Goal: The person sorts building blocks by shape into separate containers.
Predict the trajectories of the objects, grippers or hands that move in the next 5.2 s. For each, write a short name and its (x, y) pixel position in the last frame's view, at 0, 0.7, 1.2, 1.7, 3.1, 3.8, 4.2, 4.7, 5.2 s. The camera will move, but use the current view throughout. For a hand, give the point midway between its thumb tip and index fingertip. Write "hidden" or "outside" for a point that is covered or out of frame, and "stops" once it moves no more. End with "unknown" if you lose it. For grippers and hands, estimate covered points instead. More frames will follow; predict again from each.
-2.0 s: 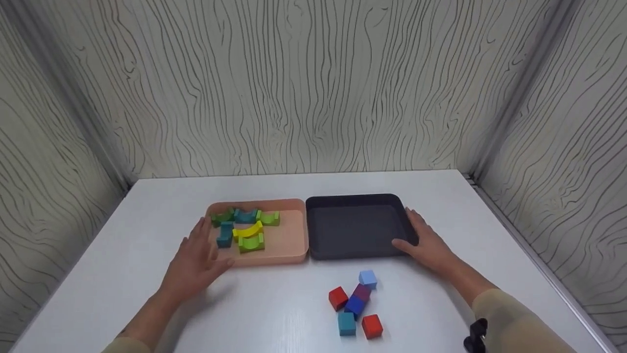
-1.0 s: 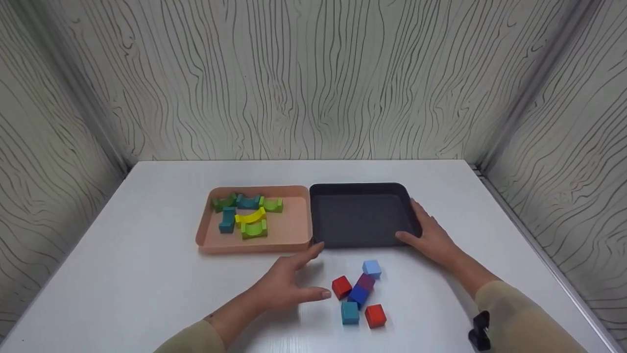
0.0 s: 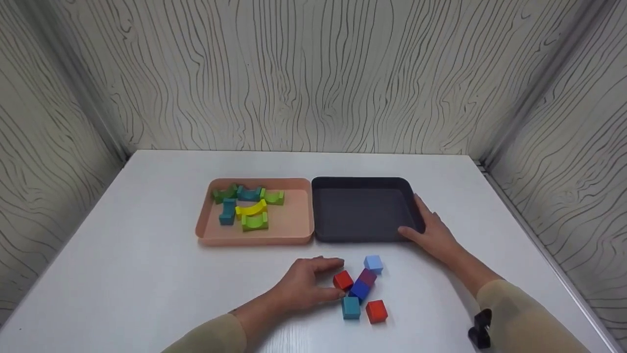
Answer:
red cube: (343, 281) (342, 279) (342, 276) (341, 272) (349, 199) (358, 183) (359, 181) (373, 183) (385, 190)
left hand: (354, 285) (354, 287) (353, 284) (353, 279) (358, 209) (366, 193) (367, 191) (381, 192) (393, 199)

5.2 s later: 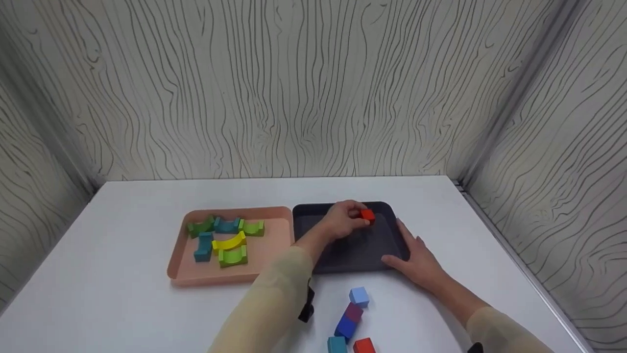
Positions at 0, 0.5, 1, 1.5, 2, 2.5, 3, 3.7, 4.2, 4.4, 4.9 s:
left hand: (376, 225) (377, 228) (378, 230) (377, 231) (376, 221) (368, 230) (359, 259) (352, 312) (344, 341) (345, 344) (346, 351)

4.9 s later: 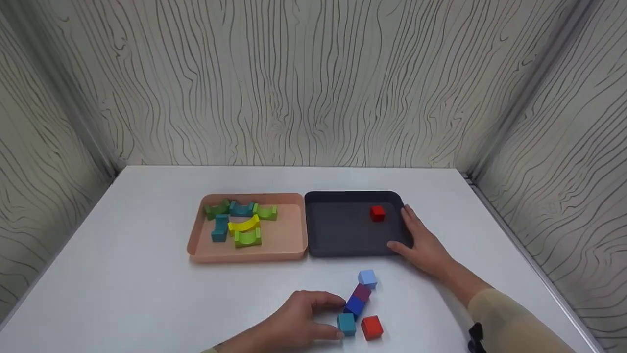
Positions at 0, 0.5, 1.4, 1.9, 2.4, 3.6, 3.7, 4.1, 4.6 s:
teal cube: (346, 324) (346, 323) (346, 322) (345, 319) (343, 315) (353, 237) (354, 229) (363, 206) (367, 198)
left hand: (354, 327) (355, 329) (354, 329) (352, 325) (351, 319) (358, 243) (361, 236) (368, 215) (372, 205)

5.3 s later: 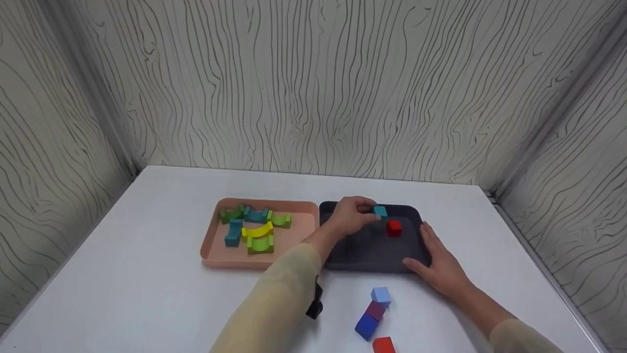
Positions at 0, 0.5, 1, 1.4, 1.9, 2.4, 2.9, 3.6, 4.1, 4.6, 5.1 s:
teal cube: (380, 213) (381, 217) (380, 222) stops
left hand: (386, 219) (386, 224) (386, 229) (387, 231) (387, 231) (386, 227) (386, 220) (381, 240) (377, 271) (371, 305) (371, 318)

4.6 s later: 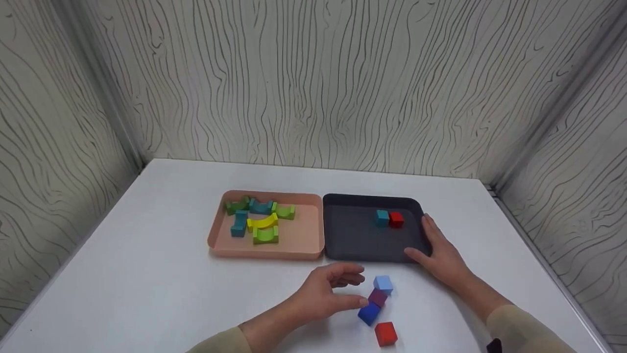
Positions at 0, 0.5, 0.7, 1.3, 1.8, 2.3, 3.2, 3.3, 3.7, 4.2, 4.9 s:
dark blue cube: (369, 313) (369, 313) (369, 313) (369, 313) (369, 313) (369, 311) (367, 307) (367, 307) (367, 307) (365, 304) (363, 300)
left hand: (374, 291) (374, 304) (374, 307) (377, 311) (379, 312) (380, 311) (380, 313) (381, 315) (380, 317) (377, 313) (374, 309)

